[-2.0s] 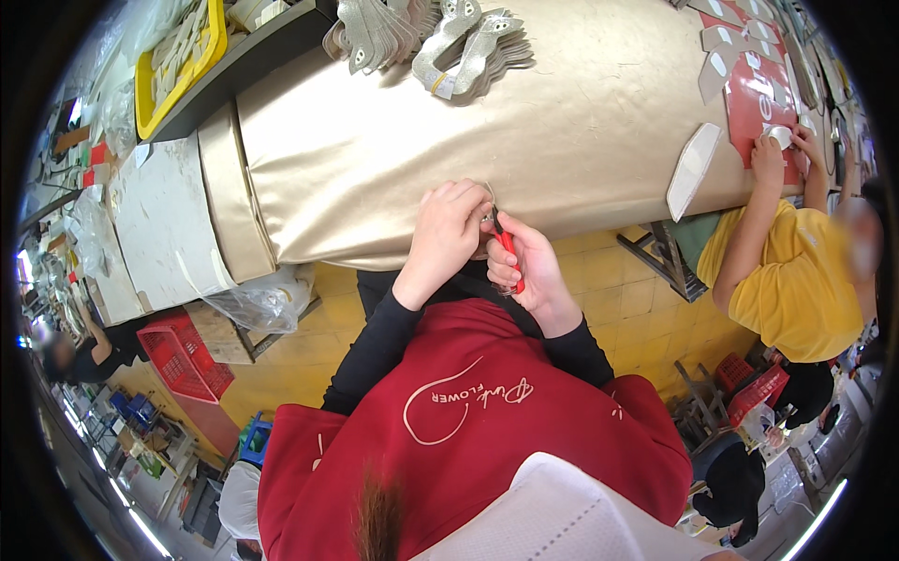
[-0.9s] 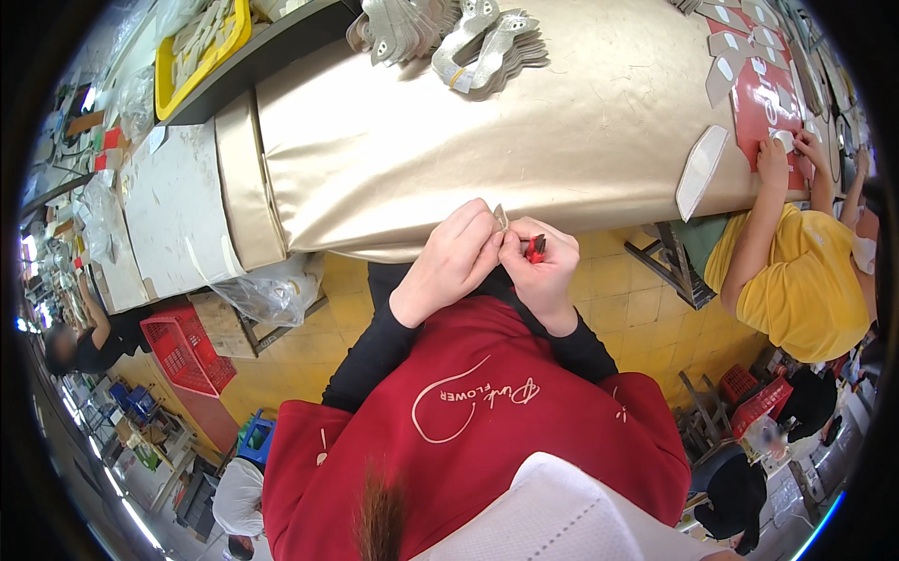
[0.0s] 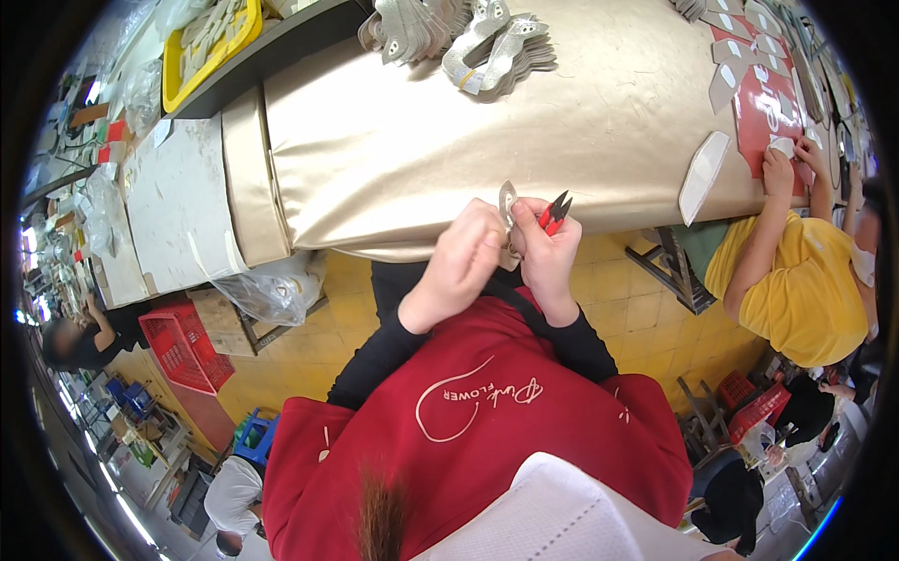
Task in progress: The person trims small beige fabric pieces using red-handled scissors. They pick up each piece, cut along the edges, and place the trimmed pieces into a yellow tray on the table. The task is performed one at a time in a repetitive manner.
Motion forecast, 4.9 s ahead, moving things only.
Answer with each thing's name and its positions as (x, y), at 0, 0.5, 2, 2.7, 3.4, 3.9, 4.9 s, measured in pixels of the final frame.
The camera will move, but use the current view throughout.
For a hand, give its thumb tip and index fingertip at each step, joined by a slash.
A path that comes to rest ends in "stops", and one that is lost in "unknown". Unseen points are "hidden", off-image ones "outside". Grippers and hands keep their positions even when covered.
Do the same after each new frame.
red-handled thread snips: (553, 217) (542, 262) (560, 257) (619, 179) (566, 209) (549, 216) (537, 241)
long beige fabric strap: (507, 224) (502, 212) (517, 238) (540, 265) (410, 138) stops
small cream fabric tab: hidden hidden hidden (607, 151) (512, 183) (492, 205) (458, 214)
left hand: (501, 234)/(498, 245) (506, 224)/(494, 230) (504, 240)/(495, 255) (550, 332)/(534, 333) (485, 216)/(486, 189) (491, 218)/(490, 217) (452, 220)/(453, 229)
right hand: (516, 208)/(506, 212) (511, 226)/(512, 211) (523, 221)/(523, 224) (632, 140)/(601, 141) (535, 182)/(513, 174) (498, 210)/(493, 189) (482, 240)/(487, 212)

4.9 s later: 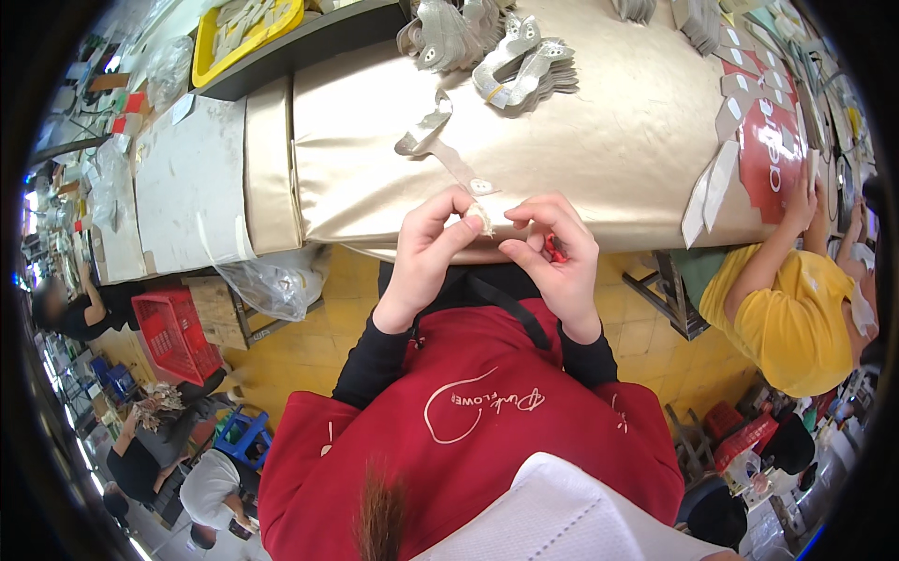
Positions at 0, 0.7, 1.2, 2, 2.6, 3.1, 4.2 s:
red-handled thread snips: (552, 250) (535, 291) (545, 253) (544, 257) (562, 351) (554, 256) (550, 255)
small cream fabric tab: (479, 217) (430, 181) (490, 228) (487, 221) (457, 203) (493, 227) (487, 225)
left hand: (473, 222)/(473, 231) (425, 184)/(431, 197) (490, 233)/(486, 239) (477, 222)/(486, 228) (449, 207)/(456, 210) (480, 224)/(489, 234) (481, 226)/(485, 232)
right hand: (500, 245)/(507, 218) (484, 274)/(496, 274) (497, 238)/(506, 231) (498, 236)/(509, 229) (503, 334)/(526, 341) (506, 242)/(511, 241) (503, 238)/(513, 232)

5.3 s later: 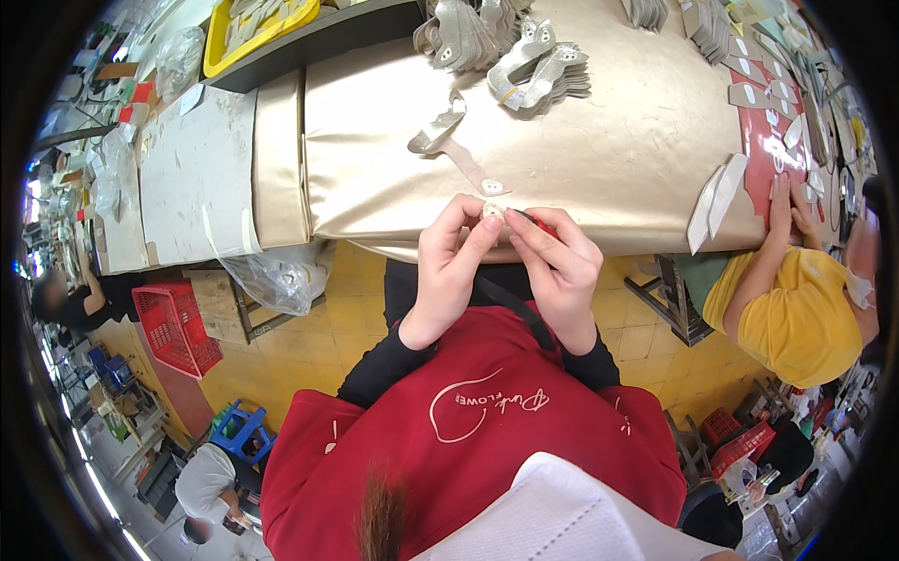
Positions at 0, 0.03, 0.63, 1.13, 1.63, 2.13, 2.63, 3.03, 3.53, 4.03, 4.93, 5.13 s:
red-handled thread snips: (541, 226) (542, 226) (542, 223) (533, 231) (531, 223) (553, 224) (551, 210) (528, 220) (564, 246) (565, 247) (554, 271) (549, 257)
small cream fabric tab: (493, 212) (493, 212) (492, 206) (502, 221) (504, 226) (501, 228) (499, 232) (498, 235) (501, 249) (512, 222) (443, 169) (474, 191)
left hand: (493, 219)/(494, 223) (493, 219)/(494, 223) (490, 210)/(490, 220) (499, 224)/(496, 232) (507, 232)/(499, 238) (498, 230)/(496, 239) (497, 236)/(493, 243) (496, 231)/(487, 246) (501, 248)/(495, 261) (513, 231)/(514, 222) (445, 175)/(444, 178) (462, 190)/(466, 196)
right hand: (515, 236)/(512, 205) (516, 234)/(512, 205) (513, 234)/(510, 209) (526, 234)/(522, 208) (522, 244)/(515, 218) (550, 234)/(543, 208) (541, 231)/(535, 203) (520, 240)/(509, 217) (530, 237)/(533, 203) (523, 231)/(530, 231) (516, 269)/(508, 281) (510, 251)/(505, 253)

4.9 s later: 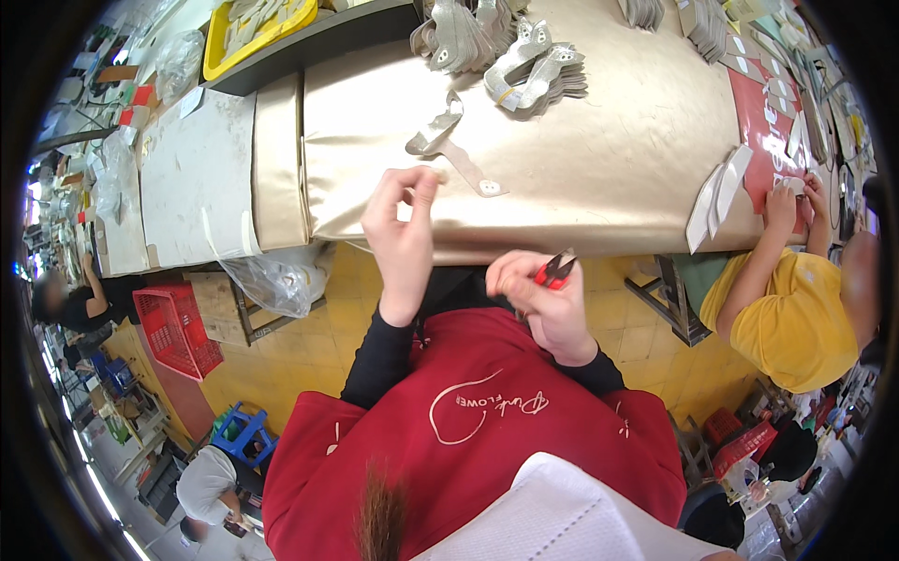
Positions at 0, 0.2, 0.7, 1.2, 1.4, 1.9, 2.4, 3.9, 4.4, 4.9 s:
red-handled thread snips: (552, 276) (547, 262) (568, 265) (564, 286) (558, 244) (524, 240) (539, 243) (537, 237) (552, 241) (566, 245)
small cream fabric tab: (440, 175) (471, 197) (509, 239) (492, 218) (497, 228) (498, 228) (502, 226) (506, 229) (509, 224) (509, 234)
left hand: (442, 182)/(441, 184) (459, 196)/(464, 202) (505, 237)/(500, 241) (484, 212)/(486, 218) (487, 220)/(491, 226) (484, 217)/(488, 228) (489, 221)/(493, 227) (498, 223)/(497, 228) (502, 221)/(502, 227) (503, 230)/(508, 237)
right hand: (514, 275)/(506, 287) (507, 257)/(502, 258) (525, 243)/(529, 240) (513, 273)/(525, 274) (514, 241)/(530, 196) (508, 244)/(509, 209) (518, 241)/(518, 217) (532, 244)/(521, 210) (531, 231)/(524, 214) (525, 242)/(526, 220)

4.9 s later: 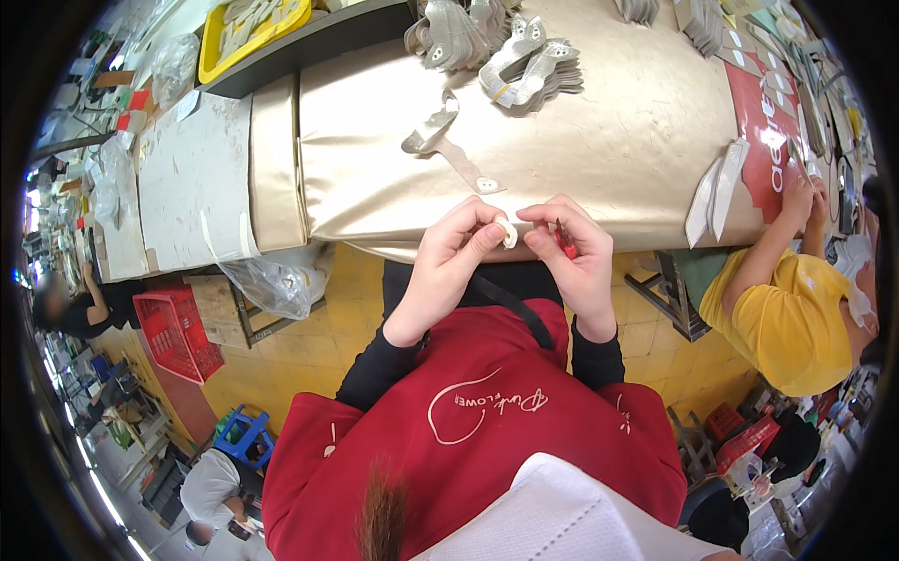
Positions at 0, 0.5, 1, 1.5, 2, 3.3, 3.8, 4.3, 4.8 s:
left hand: (500, 227)/(506, 234) (507, 239)/(512, 249) (492, 227)/(503, 228) (492, 229)/(501, 226) (492, 239)/(509, 226) (463, 182)/(464, 177) (484, 189)/(484, 178) (485, 191)/(486, 173) (469, 180)/(474, 166)
right hand: (523, 239)/(523, 216) (519, 243)/(525, 243) (525, 232)/(529, 224) (551, 227)/(543, 240) (519, 232)/(517, 238) (508, 162)/(504, 163) (514, 170)/(518, 174) stops

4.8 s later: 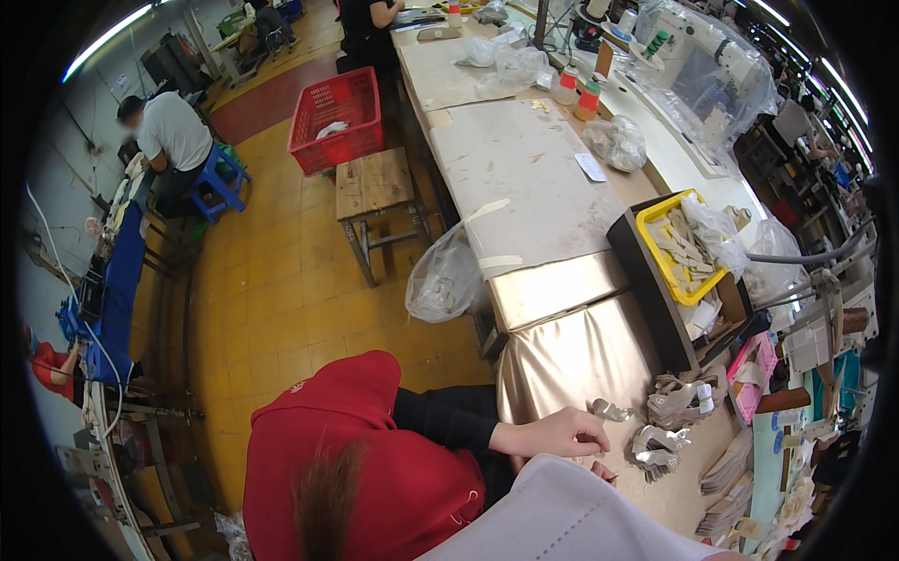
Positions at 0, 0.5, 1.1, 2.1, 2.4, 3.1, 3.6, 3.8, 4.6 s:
red-handled thread snips: hidden hidden (613, 482) (613, 488) (608, 488) (574, 506) (583, 498) (575, 490) (587, 487)
left hand: (596, 452)/(604, 450) (593, 462)/(592, 459) (596, 460)/(596, 457) (595, 466)/(594, 463) (592, 463)/(595, 461) (579, 465)/(583, 471) (580, 465)/(588, 458) stops
right hand: (599, 466)/(589, 472) (598, 462)/(589, 466) (597, 466)/(593, 463) (598, 468)/(592, 467) (595, 468)/(589, 466) (574, 483)/(575, 479) stops

